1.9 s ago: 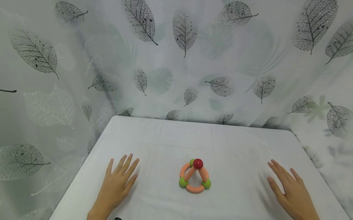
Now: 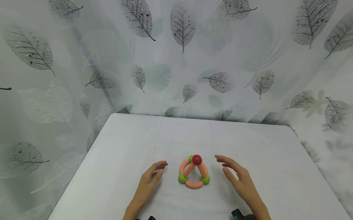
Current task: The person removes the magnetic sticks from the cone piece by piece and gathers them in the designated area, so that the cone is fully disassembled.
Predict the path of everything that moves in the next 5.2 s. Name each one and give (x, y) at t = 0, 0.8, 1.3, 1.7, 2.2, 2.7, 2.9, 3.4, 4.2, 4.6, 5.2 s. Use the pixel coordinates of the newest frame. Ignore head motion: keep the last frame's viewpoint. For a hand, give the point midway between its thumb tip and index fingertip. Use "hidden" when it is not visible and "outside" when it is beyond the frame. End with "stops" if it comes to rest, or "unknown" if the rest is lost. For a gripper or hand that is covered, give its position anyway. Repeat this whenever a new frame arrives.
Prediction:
red magnetic ball: (197, 159) (197, 159) (197, 159) (197, 160) (198, 156) (199, 152) stops
straight orange magnetic stick: (189, 169) (189, 169) (189, 169) (189, 169) (190, 165) (192, 160) stops
orange ring with green balls: (194, 173) (194, 173) (194, 173) (194, 173) (195, 169) (197, 165) (197, 165) (196, 166) stops
left hand: (166, 166) (183, 169) (190, 172) (191, 171) (193, 166) (197, 158) stops
right hand: (221, 162) (207, 160) (201, 163) (199, 160) (198, 156) (199, 152) (199, 152) (199, 153) (200, 154) (198, 156) (201, 154)

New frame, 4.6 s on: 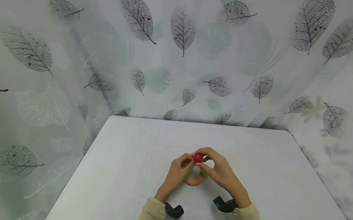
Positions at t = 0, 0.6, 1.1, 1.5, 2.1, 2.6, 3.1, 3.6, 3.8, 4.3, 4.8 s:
red magnetic ball: (197, 158) (200, 157) (200, 157) (200, 157) (200, 154) (205, 151) (213, 149) (220, 149) (223, 149) (222, 152) (222, 153)
left hand: (197, 162) (198, 162) (198, 162) (199, 162) (199, 162) (199, 162) (198, 165) (192, 170) (192, 172) (190, 175) (189, 176)
right hand: (198, 160) (201, 158) (201, 158) (201, 158) (200, 156) (204, 152) (212, 148) (221, 149) (223, 149) (223, 151) (223, 152)

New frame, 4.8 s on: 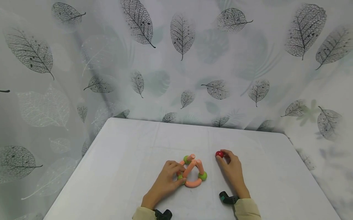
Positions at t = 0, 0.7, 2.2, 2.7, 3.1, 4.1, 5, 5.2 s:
right hand: (221, 154) (220, 155) (212, 162) (201, 169) stops

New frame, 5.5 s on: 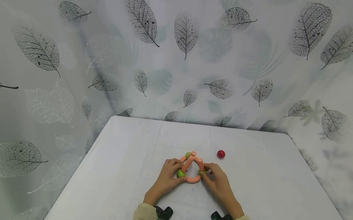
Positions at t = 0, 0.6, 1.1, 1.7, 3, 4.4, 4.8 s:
straight orange magnetic stick: (201, 165) (203, 167) (210, 161) (218, 162) stops
right hand: (203, 170) (205, 170) (214, 166) (225, 167) (229, 168) (208, 166) (201, 166)

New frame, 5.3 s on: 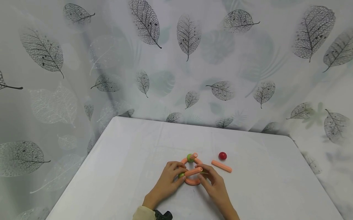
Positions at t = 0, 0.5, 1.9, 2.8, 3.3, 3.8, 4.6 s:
straight orange magnetic stick: (193, 172) (194, 172) (200, 172) (227, 168) (238, 165) (244, 165) (243, 166)
right hand: (199, 171) (199, 172) (206, 173) (235, 169) (246, 168) (251, 167) (250, 169)

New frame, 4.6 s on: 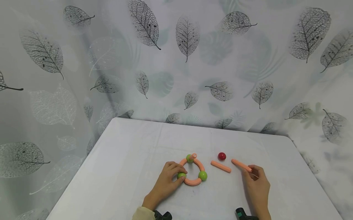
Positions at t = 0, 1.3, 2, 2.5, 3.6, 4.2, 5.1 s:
straight orange magnetic stick: (194, 156) (194, 156) (194, 156) (196, 159) (198, 164) (198, 165) (201, 165)
orange ring with green balls: (192, 171) (192, 171) (192, 172) (192, 174) (192, 178) stops
right hand: (249, 169) (248, 172) (247, 167) (225, 160) (200, 165) stops

